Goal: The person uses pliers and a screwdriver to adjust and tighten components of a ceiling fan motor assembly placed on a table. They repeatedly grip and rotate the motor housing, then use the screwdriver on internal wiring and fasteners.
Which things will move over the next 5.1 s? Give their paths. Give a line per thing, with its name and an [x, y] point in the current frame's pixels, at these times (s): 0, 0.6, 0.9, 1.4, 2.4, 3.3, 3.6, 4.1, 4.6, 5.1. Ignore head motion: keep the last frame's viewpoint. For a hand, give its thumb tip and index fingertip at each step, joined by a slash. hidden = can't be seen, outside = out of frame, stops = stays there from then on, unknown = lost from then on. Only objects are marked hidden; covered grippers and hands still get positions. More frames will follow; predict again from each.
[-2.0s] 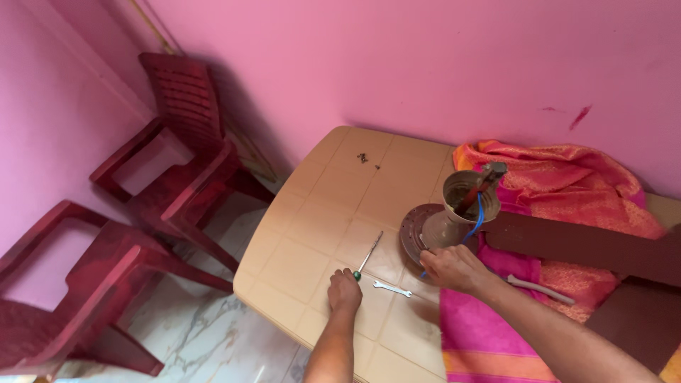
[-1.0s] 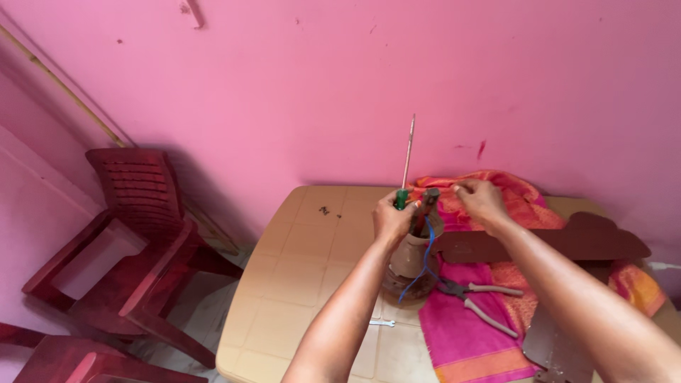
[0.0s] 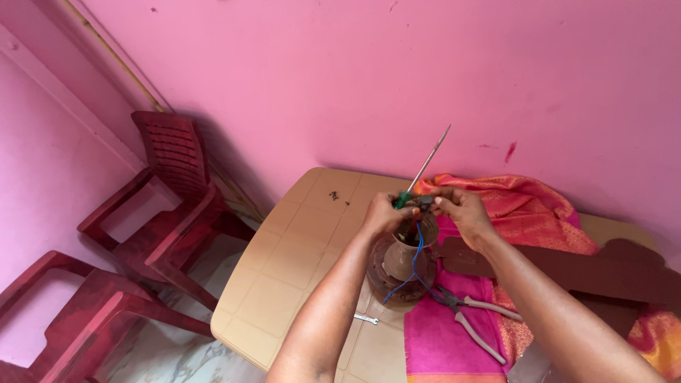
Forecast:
green-handled screwdriver: [420, 171] [421, 170] [422, 170] [425, 174] [360, 203] [327, 296] [335, 298] [326, 277] stops
pliers with pale handles: [468, 312] [468, 312] [468, 312] [468, 312] [468, 312] [468, 312] [468, 312] [468, 312] [463, 319] [482, 274]
left hand: [417, 211]/[410, 200] [416, 201]/[411, 198] [415, 201]/[410, 198] [416, 203]/[410, 201] [357, 228]/[360, 224] [338, 315]/[337, 307] [346, 310]/[342, 303] [372, 255]/[375, 251] [410, 210]/[405, 190] [413, 208]/[403, 211]
right hand: [438, 200]/[433, 194] [438, 198]/[436, 197] [442, 197]/[435, 201] [437, 205]/[434, 207] [383, 218]/[387, 216] [375, 322]/[373, 317] [393, 319]/[394, 320] [462, 316]/[474, 297] [487, 315]/[484, 312] [492, 270]/[499, 269]

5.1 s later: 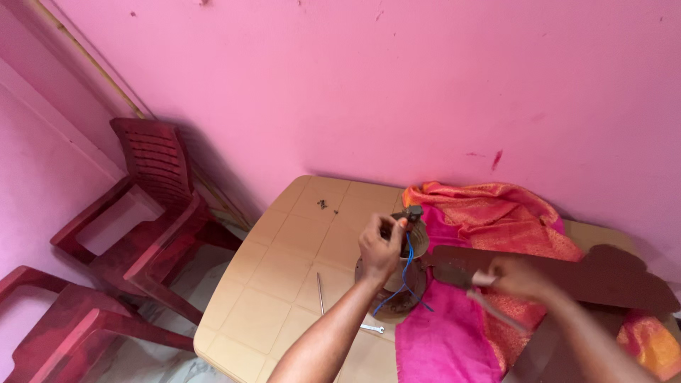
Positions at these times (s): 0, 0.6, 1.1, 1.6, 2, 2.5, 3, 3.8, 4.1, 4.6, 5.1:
pliers with pale handles: [476, 285] [455, 217] [449, 202] [457, 187] [466, 251] [450, 296] [448, 308] stops
brown ceiling fan motor assembly: [398, 270] [403, 289] [403, 289] [403, 289] [403, 286] [402, 284] [399, 282] [365, 279] [357, 281] [350, 281] [364, 279]
left hand: [405, 222]/[395, 225] [459, 199]/[464, 197] [453, 201]/[445, 202] [455, 184]/[453, 186] [404, 214]/[404, 206] [403, 212]/[399, 209] [400, 218]/[401, 210] [404, 220]/[404, 216] [403, 223]/[402, 219] [405, 225]/[404, 216] [405, 220]/[407, 213]
right hand: [485, 281]/[492, 279] [477, 236]/[482, 202] [464, 204]/[462, 206] [440, 233]/[447, 188] [454, 274]/[464, 254] [447, 313]/[457, 301] [430, 207]/[428, 200] [409, 216]/[411, 212] [412, 214]/[414, 212] [426, 195]/[428, 194] [434, 215]/[431, 221]

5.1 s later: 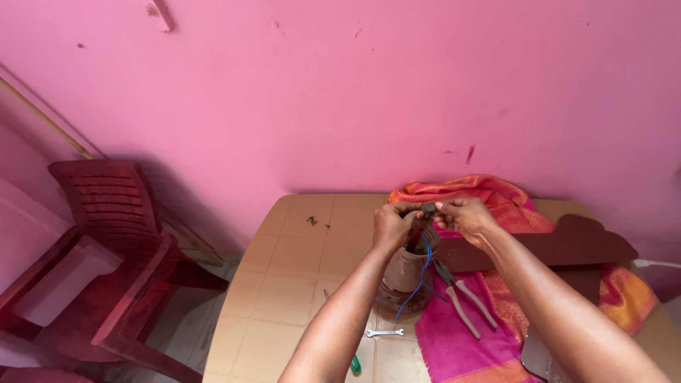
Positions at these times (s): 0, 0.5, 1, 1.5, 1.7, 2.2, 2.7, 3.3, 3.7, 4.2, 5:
left hand: [418, 211]/[417, 204] [417, 207]/[414, 205] [414, 205]/[411, 201] [412, 204]/[410, 209] [408, 202]/[413, 215] [414, 214]/[414, 203] [414, 205]/[410, 205] [408, 221]/[410, 214] [414, 224]/[412, 214] [410, 223]/[409, 215] [409, 224]/[407, 217]
right hand: [439, 202]/[436, 209] [434, 207]/[431, 208] [428, 209]/[421, 200] [424, 213]/[423, 200] [423, 213]/[422, 201] [426, 212]/[425, 199] [423, 213]/[422, 201] [438, 215]/[429, 210] [426, 225]/[422, 222] [424, 225]/[427, 213] [461, 313]/[461, 307]

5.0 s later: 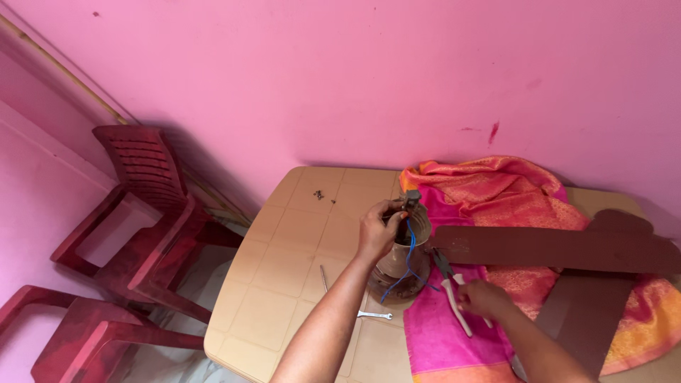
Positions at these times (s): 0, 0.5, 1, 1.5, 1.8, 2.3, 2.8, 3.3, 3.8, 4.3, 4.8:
pliers with pale handles: [454, 283] [468, 274] [442, 183] [430, 163] [444, 158] [461, 161] [484, 162] [489, 194] [485, 195] [478, 191] [479, 184]
left hand: [402, 213]/[401, 205] [398, 219]/[398, 212] [429, 200]/[424, 190] [441, 170]/[435, 157] [443, 161]/[437, 146] [452, 173]/[445, 157] [425, 153]/[423, 137] [402, 203]/[404, 181] [404, 205]/[404, 177] [401, 204]/[403, 177] [403, 203]/[396, 166]
right hand: [463, 306]/[464, 300] [477, 275]/[478, 282] [471, 212]/[469, 213] [452, 177]/[456, 164] [461, 178]/[449, 163] [459, 181]/[449, 158] [471, 197]/[465, 172] [492, 218]/[479, 194] [490, 218]/[476, 194] [487, 212]/[475, 179] [480, 198]/[466, 156]

